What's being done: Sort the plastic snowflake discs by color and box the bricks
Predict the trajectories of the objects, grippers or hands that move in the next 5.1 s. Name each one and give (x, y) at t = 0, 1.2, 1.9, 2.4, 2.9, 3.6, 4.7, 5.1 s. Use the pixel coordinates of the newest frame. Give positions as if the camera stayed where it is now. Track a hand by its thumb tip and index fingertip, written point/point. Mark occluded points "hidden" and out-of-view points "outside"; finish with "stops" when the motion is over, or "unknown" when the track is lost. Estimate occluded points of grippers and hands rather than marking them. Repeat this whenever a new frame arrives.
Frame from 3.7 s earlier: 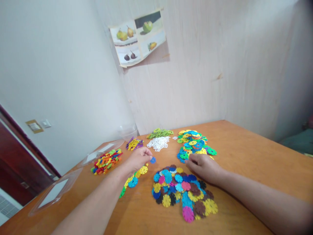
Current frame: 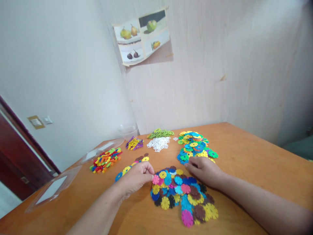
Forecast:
pink snowflake disc: (156, 179) (155, 185) stops
brown snowflake disc: hidden hidden hidden (151, 156) (163, 175) (159, 179) stops
yellow snowflake disc: hidden hidden hidden hidden (145, 160) (145, 160) (149, 153) (173, 148)
left hand: (154, 178)/(153, 176) (145, 154)/(143, 155) (149, 156)/(145, 156) (150, 155)/(151, 153) (163, 174)/(162, 173) (142, 159)/(140, 158) (150, 153)/(148, 152) (171, 147)/(170, 146)

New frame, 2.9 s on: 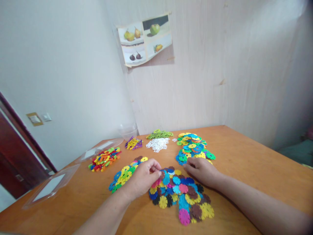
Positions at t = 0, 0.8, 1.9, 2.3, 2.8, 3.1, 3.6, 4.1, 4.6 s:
yellow snowflake disc: (144, 159) (144, 159) (148, 153) (172, 148) (188, 144) (192, 144) stops
left hand: (162, 174)/(161, 173) (141, 158)/(139, 158) (149, 153)/(147, 152) (170, 148)/(169, 146) (186, 143)/(185, 141) (188, 142)/(188, 141) (187, 142)/(186, 142) (147, 151)/(147, 151) (133, 166)/(132, 164)

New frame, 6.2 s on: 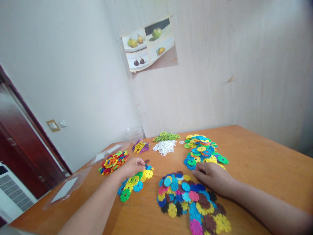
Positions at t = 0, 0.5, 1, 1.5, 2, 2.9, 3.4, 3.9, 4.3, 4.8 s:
blue snowflake disc: hidden hidden hidden (153, 164) (173, 186) stops
brown snowflake disc: (147, 161) hidden hidden hidden hidden hidden (167, 168) (173, 182) stops
left hand: (145, 168)/(145, 168) (147, 168)/(147, 168) (150, 168)/(150, 164) (153, 163)/(153, 158) (165, 168)/(165, 165) (150, 161)/(147, 160) (168, 166)/(166, 166) (158, 163)/(158, 163) (146, 162)/(142, 164) (147, 163)/(144, 163)

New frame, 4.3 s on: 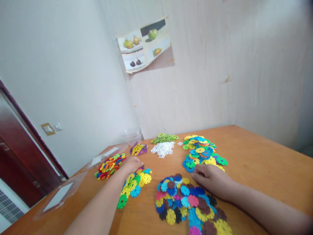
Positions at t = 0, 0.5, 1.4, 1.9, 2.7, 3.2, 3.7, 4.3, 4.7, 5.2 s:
left hand: (144, 165)/(140, 167) (146, 166)/(142, 166) (163, 177)/(162, 174) (148, 172)/(148, 170) (117, 165)/(115, 165) (112, 168)/(111, 167) (103, 170)/(103, 169) (119, 177)/(120, 178) (121, 175)/(123, 178) (121, 173)/(123, 177)
right hand: (194, 174)/(202, 180) (195, 173)/(203, 181) (194, 174)/(203, 180) (194, 173)/(203, 181) (194, 176)/(203, 182) (195, 176)/(204, 182) (194, 175)/(204, 181) (194, 173)/(205, 180) (195, 173)/(204, 180) (181, 175)/(181, 171)

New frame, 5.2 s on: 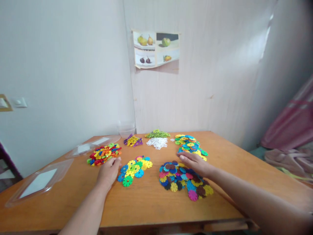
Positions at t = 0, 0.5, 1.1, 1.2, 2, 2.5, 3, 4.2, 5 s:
green snowflake disc: hidden hidden hidden (139, 165) (139, 165) (139, 165) (165, 147) hidden hidden
right hand: (182, 158)/(178, 158) (171, 175)/(165, 164) (166, 167)/(163, 163) (165, 163)/(163, 162) (142, 171)/(136, 165) (141, 172)/(138, 165) (166, 150)/(167, 146) (150, 162)/(150, 158) (129, 183)/(133, 177)

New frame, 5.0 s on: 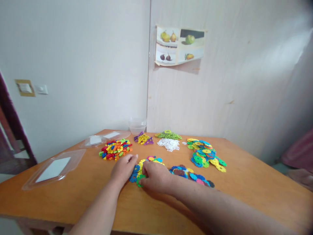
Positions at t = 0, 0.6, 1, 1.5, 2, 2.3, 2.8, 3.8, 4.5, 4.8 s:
large green snowflake disc: (141, 181) (200, 153) (201, 153) hidden hidden hidden hidden hidden hidden hidden
large yellow snowflake disc: (142, 176) (142, 176) (142, 176) (142, 176) (141, 174) (144, 164) (202, 153) (203, 154) hidden hidden
left hand: (138, 156)/(137, 164) (138, 156)/(136, 163) (138, 156)/(136, 163) (138, 157)/(137, 163) (138, 157)/(137, 163) (138, 157)/(136, 163) (138, 157)/(136, 163) (138, 157)/(136, 162) (136, 155)/(136, 163) (131, 152)/(132, 158)
right hand: (142, 182)/(146, 177) (201, 153)/(202, 155) (203, 155)/(203, 157) (163, 166)/(162, 165) (140, 179)/(143, 170) (151, 167)/(152, 168) (203, 152)/(203, 156) (201, 158)/(201, 157) (150, 171)/(150, 165) (136, 174)/(137, 168)

